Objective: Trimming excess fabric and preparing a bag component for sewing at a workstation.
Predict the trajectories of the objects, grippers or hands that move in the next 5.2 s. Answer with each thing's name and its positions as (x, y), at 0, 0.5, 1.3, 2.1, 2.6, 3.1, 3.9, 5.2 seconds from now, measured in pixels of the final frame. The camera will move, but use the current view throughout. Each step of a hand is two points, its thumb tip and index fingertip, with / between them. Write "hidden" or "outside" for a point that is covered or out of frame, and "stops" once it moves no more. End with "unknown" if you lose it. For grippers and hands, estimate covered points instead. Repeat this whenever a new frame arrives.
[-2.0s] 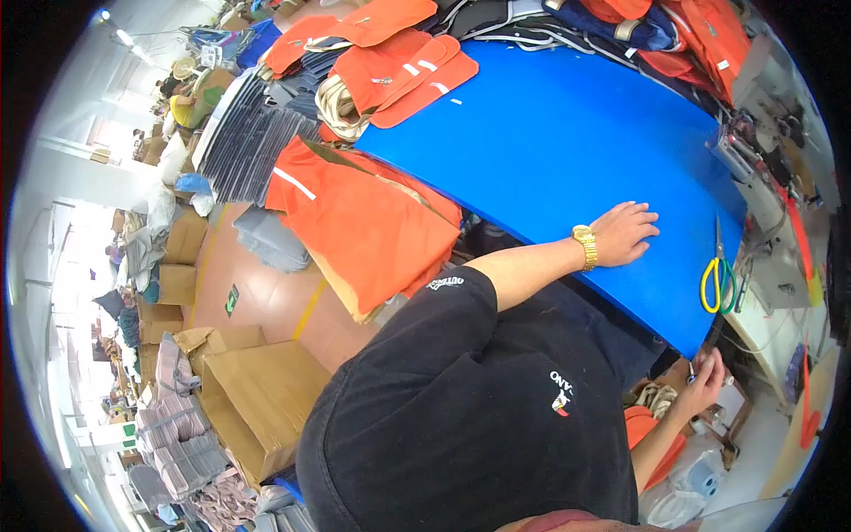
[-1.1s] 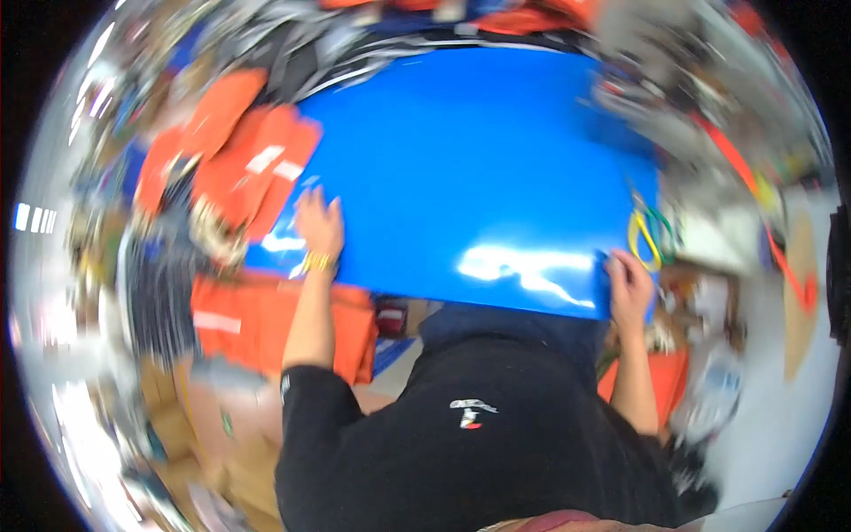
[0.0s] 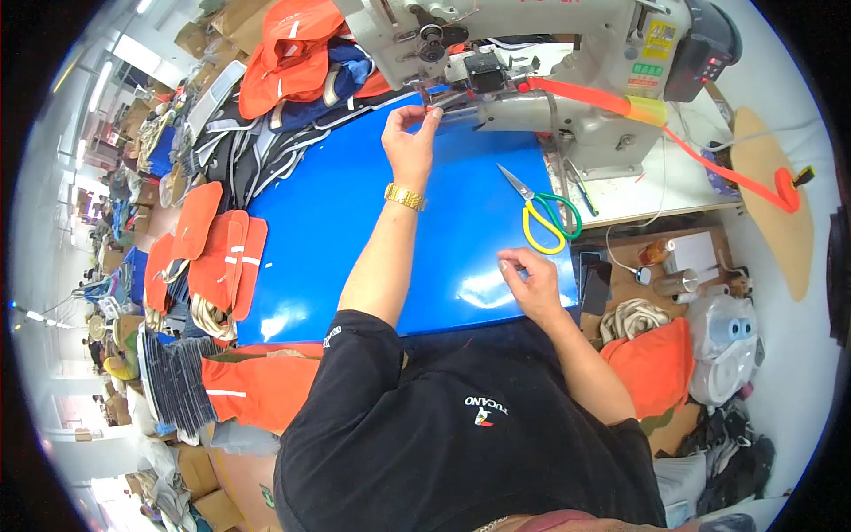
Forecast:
orange binding tape: (592, 96) (594, 98) (581, 98) (574, 94) (583, 96) (574, 92) (568, 98) (568, 98)
left hand: (437, 111)/(424, 110) (445, 114)/(437, 118) (441, 120)/(435, 118) (438, 118)/(433, 115) (452, 121)/(439, 99) (449, 116)/(437, 98) (408, 105)/(411, 97) (462, 336)/(460, 329)
right hand: (503, 264)/(503, 256) (511, 262)/(511, 252) (563, 97)/(569, 80) (570, 98)/(567, 83) (537, 246)/(536, 229) (522, 268)/(521, 256) (503, 261)/(503, 251) (549, 353)/(552, 347)

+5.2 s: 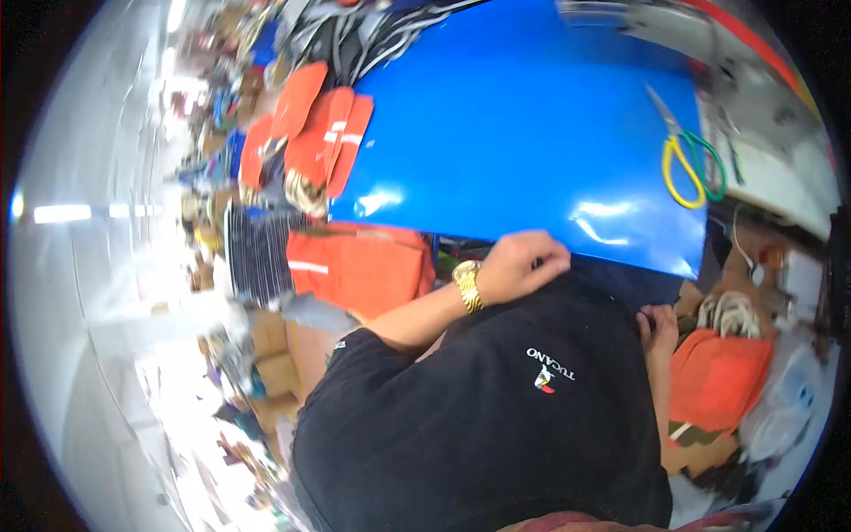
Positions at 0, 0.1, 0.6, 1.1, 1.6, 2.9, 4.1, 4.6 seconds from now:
yellow and green scissors: (682, 150) (682, 150) (682, 150) (682, 150) (682, 150) (701, 164) (590, 160) (578, 196)
orange bag body with white zipper: (362, 269) (362, 269) (362, 269) (355, 279) (252, 206) (499, 163) (444, 172) (444, 181)
left hand: (563, 265)/(564, 258) (540, 289)/(542, 280) (507, 286)/(507, 283) (414, 289)/(407, 278) (249, 161)/(238, 147) (523, 88)/(524, 84) (519, 130)/(529, 109) (522, 143)/(529, 131)
right hand: (644, 315)/(649, 310) (644, 314)/(648, 312) (632, 309)/(630, 294) (619, 207)/(615, 195) (612, 212)/(607, 200) (716, 196)/(720, 143) (570, 182)/(584, 130) (563, 223)/(583, 163)

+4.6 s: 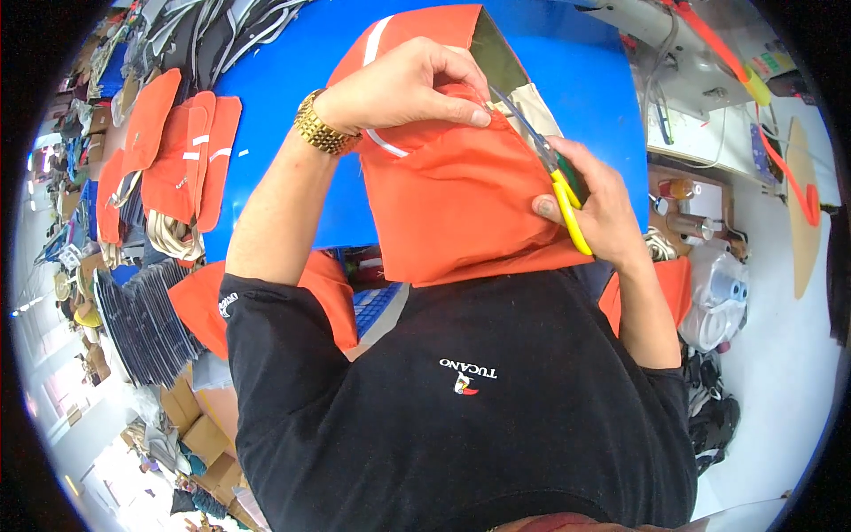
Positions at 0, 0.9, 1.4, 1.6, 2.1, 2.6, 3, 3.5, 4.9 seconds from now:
yellow and green scissors: (556, 176) (558, 183) (560, 182) (560, 182) (558, 183) (564, 181) (540, 203) (524, 208) (572, 170)
orange bag body with white zipper: (459, 180) (459, 185) (461, 183) (461, 180) (459, 175) (451, 172) (448, 166) (442, 160) (444, 173)
left hand: (482, 119)/(485, 105) (481, 124)/(487, 113) (493, 127)/(496, 114) (498, 128)/(498, 116) (496, 127)/(498, 114) (487, 125)/(490, 118) (504, 61)/(516, 49) (510, 76)/(510, 69) (521, 112)/(519, 107)
right hand: (529, 205)/(546, 139) (530, 216)/(542, 143) (531, 207)/(547, 142) (535, 209)/(549, 150) (529, 206)/(546, 148) (538, 198)/(557, 151) (531, 210)/(539, 174) (520, 217)/(525, 179) (543, 188)/(559, 132)

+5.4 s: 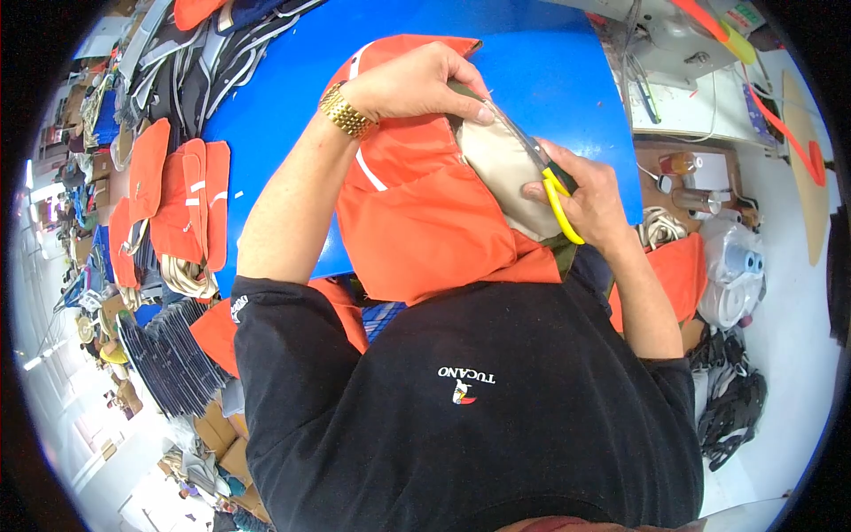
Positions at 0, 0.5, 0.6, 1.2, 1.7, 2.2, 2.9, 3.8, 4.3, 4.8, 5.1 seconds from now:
yellow and green scissors: (547, 173) (620, 175) (606, 188) (580, 119) (545, 140) (570, 138) (574, 135) (491, 227) (521, 192) (550, 128) (557, 162)
orange bag body with white zipper: (432, 186) (431, 168) (431, 168) (439, 144) (471, 151) (459, 157) (472, 165) (489, 153) (491, 145) (440, 191) (451, 204)
left hand: (488, 120)/(488, 112) (308, 91)/(299, 91) (301, 152)/(304, 155) (480, 172)/(456, 131) (483, 202)/(479, 183) (380, 171)/(374, 164) (395, 174)/(390, 159) (399, 160)/(400, 154) (405, 144)/(415, 121) (404, 92)/(400, 68) (438, 108)/(436, 98)
right hand: (523, 194)/(533, 141) (596, 187)/(610, 153) (586, 201)/(598, 166) (557, 138)/(564, 101) (525, 164)/(538, 123) (550, 150)/(562, 118) (553, 148)/(566, 117) (485, 274)/(468, 205) (491, 227)/(490, 180) (514, 172)/(512, 105) (529, 206)/(539, 119)

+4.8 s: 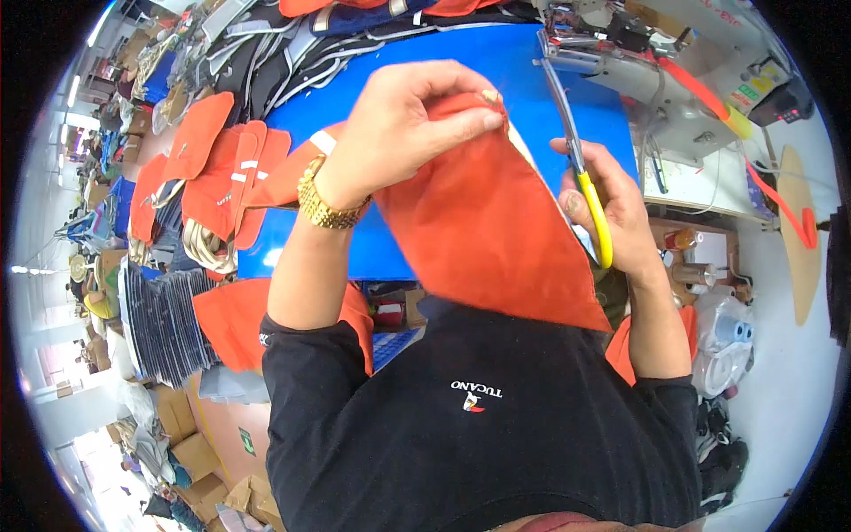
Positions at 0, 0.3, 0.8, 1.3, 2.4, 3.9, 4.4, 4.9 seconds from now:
yellow and green scissors: (581, 173) (583, 202) (566, 208) (573, 211) (606, 153) stops
orange bag body with white zipper: (485, 213) (490, 231) (493, 237) (495, 240) (443, 131) (464, 220) (501, 189) outside
left hand: (490, 121)/(489, 104) (503, 143)/(501, 136) (508, 160)/(504, 153) (515, 165)/(510, 160) outside (628, 431)/(636, 411) (476, 82)/(490, 101) unknown
right hand: (553, 200)/(555, 152) (557, 233)/(573, 167) (545, 237)/(555, 176) (554, 233)/(560, 178) (594, 147)/(586, 119) (502, 324)/(505, 307) (621, 175)/(635, 146) (481, 264)/(465, 169)

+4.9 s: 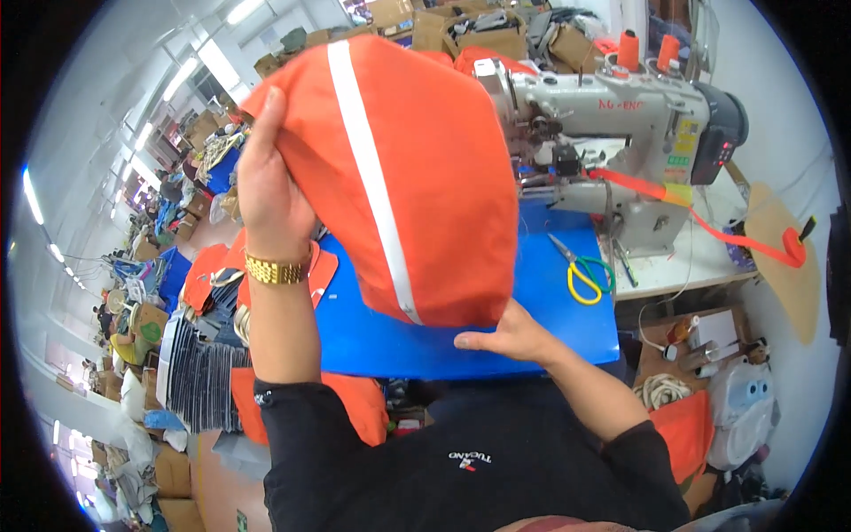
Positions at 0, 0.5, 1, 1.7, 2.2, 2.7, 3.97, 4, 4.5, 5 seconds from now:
orange bag body with white zipper: (406, 180) (432, 277) (456, 309) (452, 312) (427, 311) (439, 298) (460, 313) (461, 312) (498, 306) (499, 301)
orange panel with olive lining: (682, 434) (682, 434) (682, 434) (682, 434) (665, 447) (666, 451) (356, 237) (355, 234) (443, 295) (446, 294)
left hand: (267, 99)/(305, 70) (331, 127)/(342, 120) (380, 238)/(367, 232) (456, 223)/(455, 207) (452, 221)/(453, 212) (443, 277)/(439, 266) (327, 143)/(323, 138) (323, 155)/(320, 147) (455, 376)/(461, 353) (472, 274)/(479, 262)
right hand: (459, 346)/(454, 288) (511, 369)/(491, 325) (485, 395)/(478, 381) (513, 382)/(513, 367) (616, 458)/(612, 457) (638, 486)/(629, 483) (529, 343)/(540, 309) (526, 342)/(538, 306) (532, 351)/(538, 342) (516, 302)/(528, 282)

